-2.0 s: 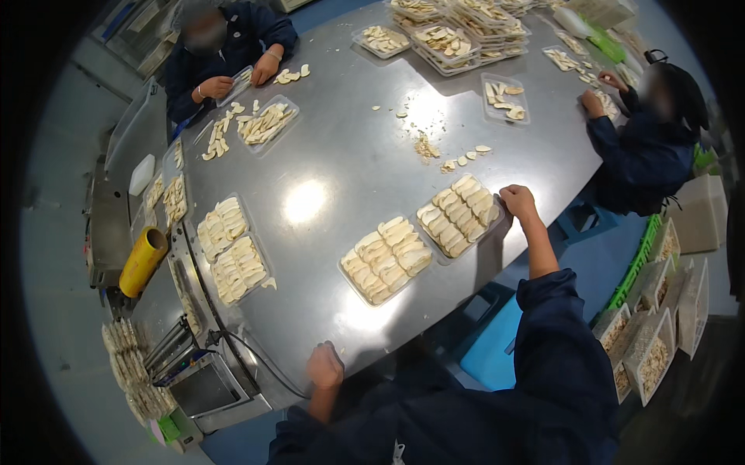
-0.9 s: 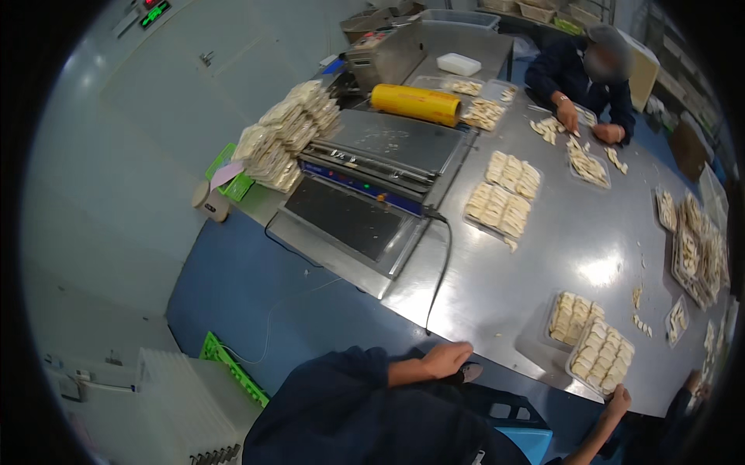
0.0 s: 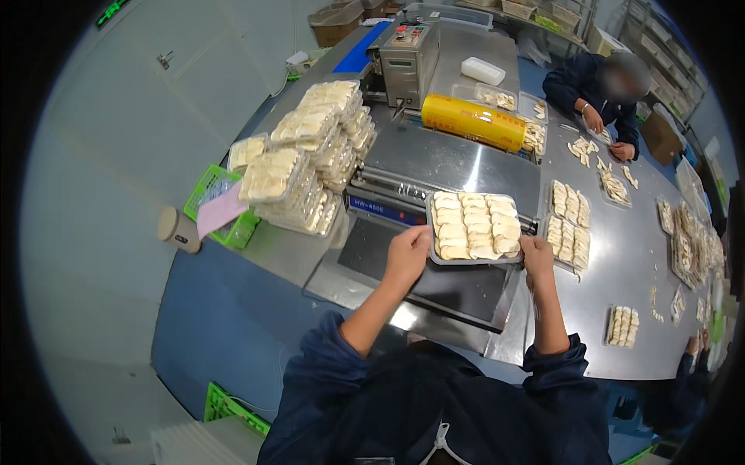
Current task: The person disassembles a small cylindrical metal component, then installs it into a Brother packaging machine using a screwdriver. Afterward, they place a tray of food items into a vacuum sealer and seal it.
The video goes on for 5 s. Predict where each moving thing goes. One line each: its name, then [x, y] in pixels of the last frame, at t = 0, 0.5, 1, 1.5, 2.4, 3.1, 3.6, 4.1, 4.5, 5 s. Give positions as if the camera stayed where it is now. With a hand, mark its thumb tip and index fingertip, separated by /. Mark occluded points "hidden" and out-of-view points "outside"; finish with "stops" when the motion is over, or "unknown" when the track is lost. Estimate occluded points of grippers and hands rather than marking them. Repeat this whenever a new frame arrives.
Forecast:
clear plastic tray of pale food slices: [474, 227] [459, 169] [457, 164] [457, 164] [457, 164] [457, 164] [456, 179] [430, 261] [434, 264] [424, 310]
sheet of clear cling film: hidden hidden hidden [448, 200] [437, 190] [458, 180] [457, 187] [434, 259] [441, 261] [427, 309]
left hand: [428, 233]/[434, 232] [418, 164]/[424, 164] [400, 173]/[391, 174] [389, 186]/[388, 194] [345, 170]/[348, 167] [427, 149]/[426, 152] [416, 161]/[421, 169] [385, 241]/[387, 248] [390, 231]/[390, 242] [403, 276]/[416, 282]
right hand: [524, 238]/[519, 249] [500, 186]/[501, 196] [510, 213]/[518, 223] [514, 227]/[515, 235] [545, 229]/[544, 227] [499, 176]/[500, 183] [502, 194]/[491, 199] [484, 286]/[476, 290] [492, 282]/[486, 293] [467, 319]/[455, 313]

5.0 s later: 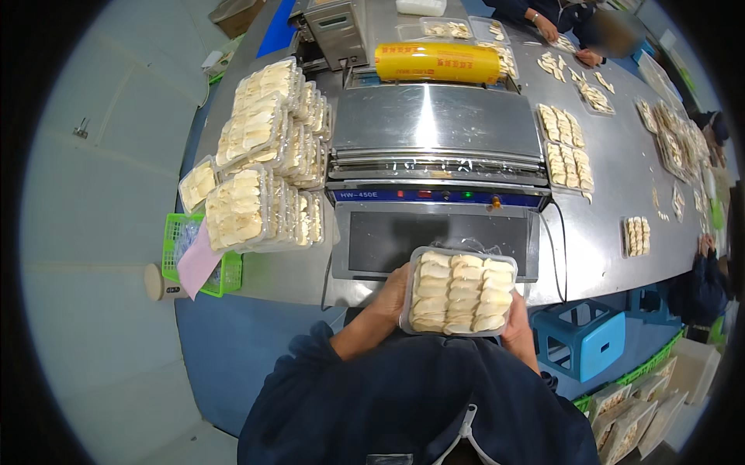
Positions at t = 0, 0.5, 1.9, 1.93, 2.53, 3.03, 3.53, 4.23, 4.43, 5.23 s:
clear plastic tray of pale food slices: [461, 292] [475, 307] [444, 250] [444, 248] [450, 249] [453, 268] [463, 267] stops
sheet of clear cling film: [461, 287] [471, 299] [444, 249] [444, 246] [449, 248] [452, 267] [462, 265] stops
metal tweezers: hidden hidden hidden hidden [560, 237] [480, 313] [490, 249] [476, 239] [480, 240] [474, 257]
left hand: [426, 264]/[442, 264] [447, 289]/[459, 281] [405, 189]/[420, 186] [406, 187]/[420, 184] [413, 189]/[426, 192] [414, 210]/[429, 214] [441, 205]/[451, 206] [449, 212]/[456, 210] [451, 211]/[458, 210] [442, 200]/[461, 211]
right hand: [502, 282]/[487, 279] [540, 263]/[523, 252] [523, 245]/[508, 265] [536, 241]/[520, 258] [561, 244]/[553, 253] [476, 316]/[470, 312] [495, 262]/[504, 269] [491, 254]/[499, 257] [494, 255]/[503, 258] [485, 271]/[493, 274]

